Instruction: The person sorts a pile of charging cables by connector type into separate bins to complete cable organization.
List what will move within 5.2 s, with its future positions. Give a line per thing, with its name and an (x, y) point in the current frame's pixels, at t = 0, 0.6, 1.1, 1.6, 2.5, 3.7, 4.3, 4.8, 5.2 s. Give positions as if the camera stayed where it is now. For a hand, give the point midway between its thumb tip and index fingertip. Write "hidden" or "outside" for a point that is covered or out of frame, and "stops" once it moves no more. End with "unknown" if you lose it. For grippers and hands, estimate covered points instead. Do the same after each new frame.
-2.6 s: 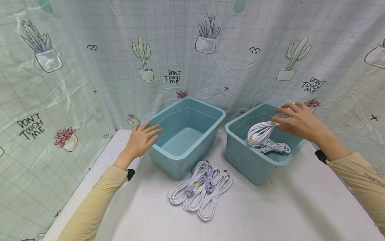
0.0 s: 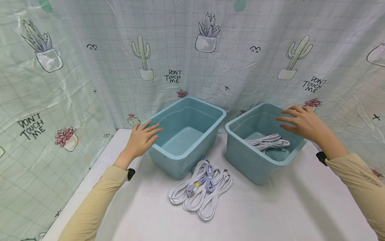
right hand: (278, 124) (270, 134) (256, 147) (242, 157) (225, 186) (217, 195) (216, 195) (218, 197) (218, 198)

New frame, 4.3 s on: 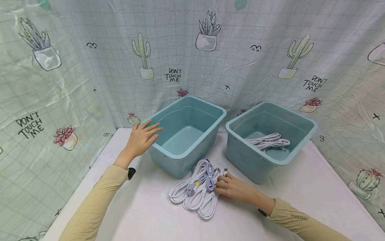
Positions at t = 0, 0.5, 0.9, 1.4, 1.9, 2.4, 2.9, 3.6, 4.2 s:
coiled white cable: (215, 194) (219, 198) (220, 198) (219, 199) (221, 184) (221, 182) (221, 175) (226, 163) (242, 145)
right hand: (216, 195) (218, 196) (219, 197) (219, 199) (222, 186) (222, 183) (223, 177) (228, 164) (245, 148)

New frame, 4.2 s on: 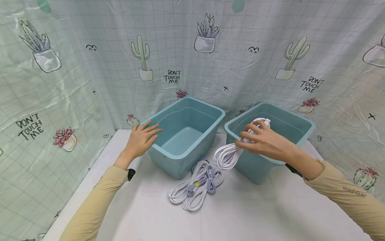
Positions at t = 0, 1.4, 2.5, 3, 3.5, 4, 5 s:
coiled white cable: (241, 145) (273, 116) (267, 139) stops
right hand: (243, 147) (276, 117) (278, 116) (278, 118) (274, 123) (264, 129) (232, 160)

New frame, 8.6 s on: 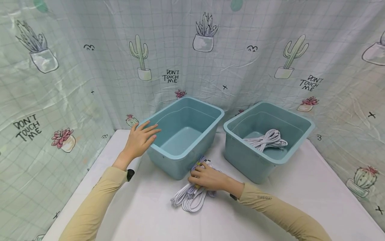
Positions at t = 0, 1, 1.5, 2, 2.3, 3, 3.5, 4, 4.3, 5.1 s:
coiled white cable: (191, 185) (204, 175) (214, 165) (224, 150) (233, 142) (257, 121) (266, 112) (269, 112) (270, 113) (273, 114)
right hand: (192, 184) (207, 171) (217, 164) (228, 150) (237, 141) (258, 122) (267, 114) (272, 114) (274, 115) (278, 114)

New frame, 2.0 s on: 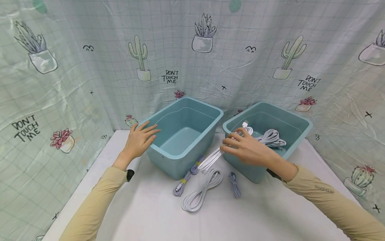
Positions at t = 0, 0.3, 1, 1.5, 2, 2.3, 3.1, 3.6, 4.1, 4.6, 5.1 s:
coiled white cable: (224, 150) (232, 141) (256, 121) (265, 112) (268, 112) (268, 113) (272, 114) (252, 137) stops
right hand: (227, 149) (236, 141) (256, 122) (266, 114) (271, 114) (272, 114) (277, 114) (277, 112) (272, 114) (265, 125) (248, 144)

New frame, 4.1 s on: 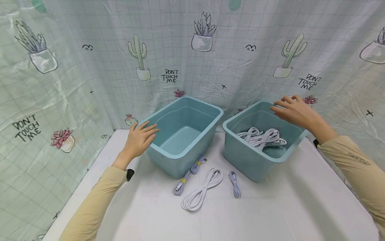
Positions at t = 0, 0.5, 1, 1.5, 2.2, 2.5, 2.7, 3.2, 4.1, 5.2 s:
coiled white cable: (202, 189) (202, 189) (202, 189) (202, 189) (202, 189) (202, 189) (202, 189) (203, 189) (204, 189) (213, 172)
right hand: (272, 113) (264, 124) (248, 143) (225, 163) (210, 184) (207, 186) (206, 187) (202, 189) (203, 188) (215, 171)

